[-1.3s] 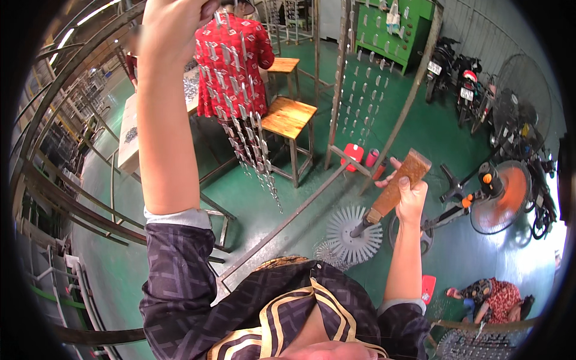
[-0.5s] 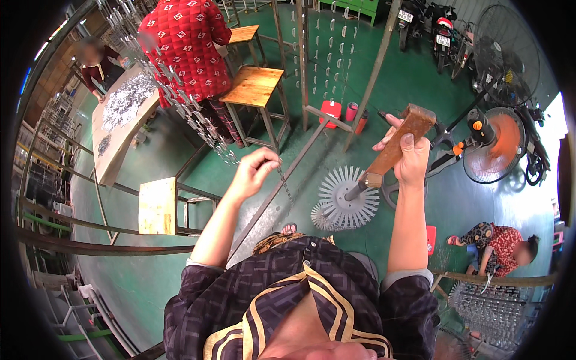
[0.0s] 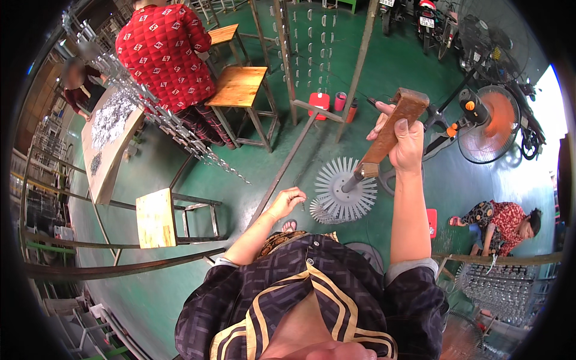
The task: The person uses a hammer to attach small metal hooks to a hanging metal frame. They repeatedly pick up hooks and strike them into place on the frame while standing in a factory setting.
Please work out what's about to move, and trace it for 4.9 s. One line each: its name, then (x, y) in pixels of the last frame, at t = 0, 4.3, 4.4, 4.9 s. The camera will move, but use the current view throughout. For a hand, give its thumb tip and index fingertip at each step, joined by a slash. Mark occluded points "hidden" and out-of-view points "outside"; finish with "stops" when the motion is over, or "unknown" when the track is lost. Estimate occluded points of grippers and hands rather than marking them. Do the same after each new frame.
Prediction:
spoked metal rack with copper hook handle: (364, 172) (385, 179) (378, 176) (371, 180)
left hand: (304, 200)/(304, 198) (281, 211)/(280, 209) (282, 207)/(282, 205) (221, 205)/(219, 197)
right hand: (404, 123)/(377, 117) (388, 119)/(372, 103) (388, 121)/(373, 106) (417, 131)/(397, 115)

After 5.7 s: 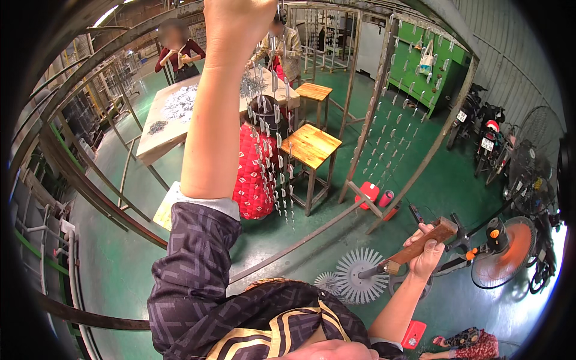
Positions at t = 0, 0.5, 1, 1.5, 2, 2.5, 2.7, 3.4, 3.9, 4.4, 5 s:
wire string of small metal parts: (288, 121) (291, 135) (315, 232) (323, 268) (330, 275) (332, 278) (333, 279) hidden hidden hidden hidden
wire string of small metal parts: hidden hidden hidden hidden hidden hidden hidden hidden (267, 120) (284, 153) (323, 246)
left hand: outside (288, 26)/(289, 26) (315, 196)/(313, 198) (324, 259)/(324, 258) (327, 270)/(327, 269) (330, 273)/(331, 272) (331, 273)/(332, 272) (234, 37)/(229, 31) (269, 0)/outside (281, 62)/(278, 57) (323, 231)/(324, 227)

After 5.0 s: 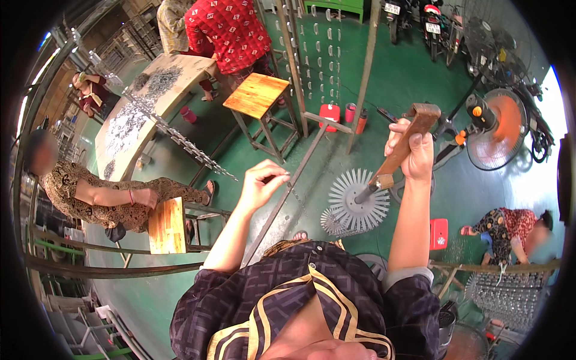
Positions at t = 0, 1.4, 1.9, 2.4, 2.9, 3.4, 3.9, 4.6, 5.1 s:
wire string of small metal parts: (296, 195) (325, 215) hidden hidden hidden hidden hidden hidden hidden
wire string of small metal parts: hidden hidden hidden (142, 111) (147, 115) (243, 179) (299, 202) (324, 216) (329, 217)
left hand: (287, 179)/(286, 175) (321, 214)/(322, 208) (110, 85)/(105, 87) (85, 19)/(74, 31) (87, 29)/(87, 32) (214, 128)/(211, 126) (296, 193)/(296, 188) (320, 214)/(320, 209) (325, 215)/(325, 211)
right hand: (420, 139)/(392, 129) (423, 144)/(392, 135) (423, 145)/(396, 136) (425, 146)/(396, 136) (427, 145)/(400, 135) (429, 147)/(400, 136) (427, 145)/(397, 134) (430, 143)/(398, 135) (433, 146)/(399, 136)

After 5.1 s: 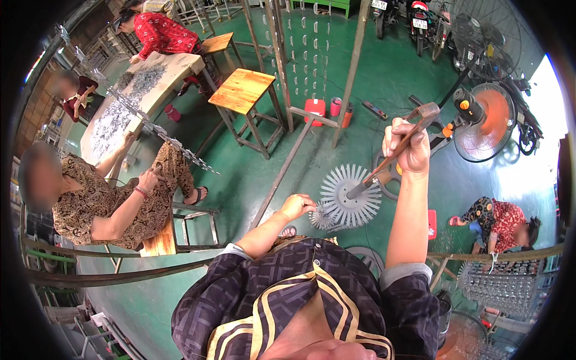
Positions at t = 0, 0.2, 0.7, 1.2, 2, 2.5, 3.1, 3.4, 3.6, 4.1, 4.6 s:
spoked metal rack with copper hook handle: (369, 181) (368, 180) (365, 189) (366, 191) (366, 190) (370, 181) (370, 183) (371, 176) (371, 172) (371, 189) (370, 198)
wire string of small metal parts: hidden hidden hidden (133, 115) (167, 130) (278, 192) (319, 213) (323, 214) (324, 214) hidden hidden
left hand: (315, 210)/(315, 206) (315, 210)/(315, 204) (184, 119)/(177, 117) unknown
right hand: (425, 140)/(391, 131) (425, 137)/(391, 129) (426, 139)/(397, 132) (425, 140)/(395, 132) (427, 142)/(396, 132) (426, 140)/(394, 133) (432, 146)/(396, 141) (430, 141)/(395, 138) (431, 138)/(395, 135) (433, 152)/(403, 147) (431, 156)/(401, 152)

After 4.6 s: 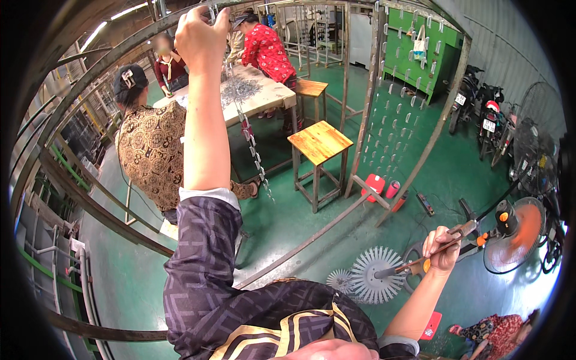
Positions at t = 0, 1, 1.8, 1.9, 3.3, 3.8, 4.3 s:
spoked metal rack with copper hook handle: (400, 269) (401, 264) (399, 261) (400, 261) (407, 256) stops
wire string of small metal parts: (242, 117) (259, 129) (320, 213) (322, 215) (347, 273) hidden hidden
left hand: (226, 9)/(207, 8) (230, 25)/(233, 21) (324, 194)/(325, 190) (325, 199)/(326, 195) (343, 271)/(345, 268) (334, 215)/(335, 210) (219, 19)/(201, 18)
right hand: (459, 249)/(438, 240) (459, 244)/(438, 234) (459, 245)/(437, 233) (460, 245)/(437, 234) (463, 243)/(437, 231) (461, 238)/(437, 227) (459, 233)/(439, 222)

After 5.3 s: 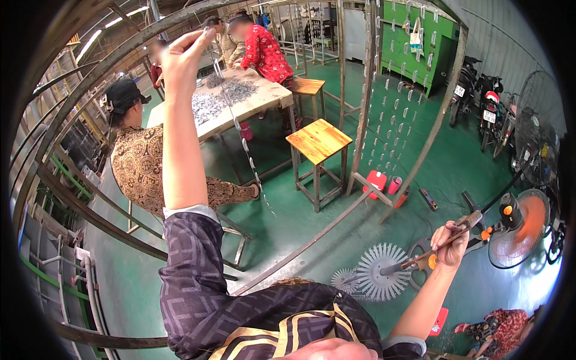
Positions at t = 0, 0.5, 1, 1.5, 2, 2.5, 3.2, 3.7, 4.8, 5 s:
spoked metal rack with copper hook handle: (405, 265) (406, 265) (406, 265) (407, 262) (412, 259) (412, 262) (414, 256) stops
wire string of small metal parts: (237, 124) (302, 197) (333, 252) (343, 271) (347, 272) hidden hidden hidden hidden hidden
wire string of small metal parts: (420, 99) (420, 99) (420, 99) (420, 99) (420, 99) (420, 99) (420, 99) (440, 69) (427, 108) (415, 136)
left hand: (213, 33)/(209, 32) (299, 155)/(297, 150) (338, 245)/(341, 241) (345, 265)/(347, 261) (348, 266)/(351, 263) (387, 126)/(388, 122) (440, 15)/(430, 12) (443, 14)/(435, 12) (442, 67)/(435, 67) (428, 100)/(423, 98)
right hand: (462, 243)/(447, 224) (462, 245)/(446, 228) (459, 247)/(439, 229) (461, 247)/(440, 229) (461, 247)/(440, 229) (460, 245)/(439, 226) (452, 245)/(430, 236) (450, 245)/(430, 235) (456, 246)/(438, 228) (451, 249)/(440, 224)

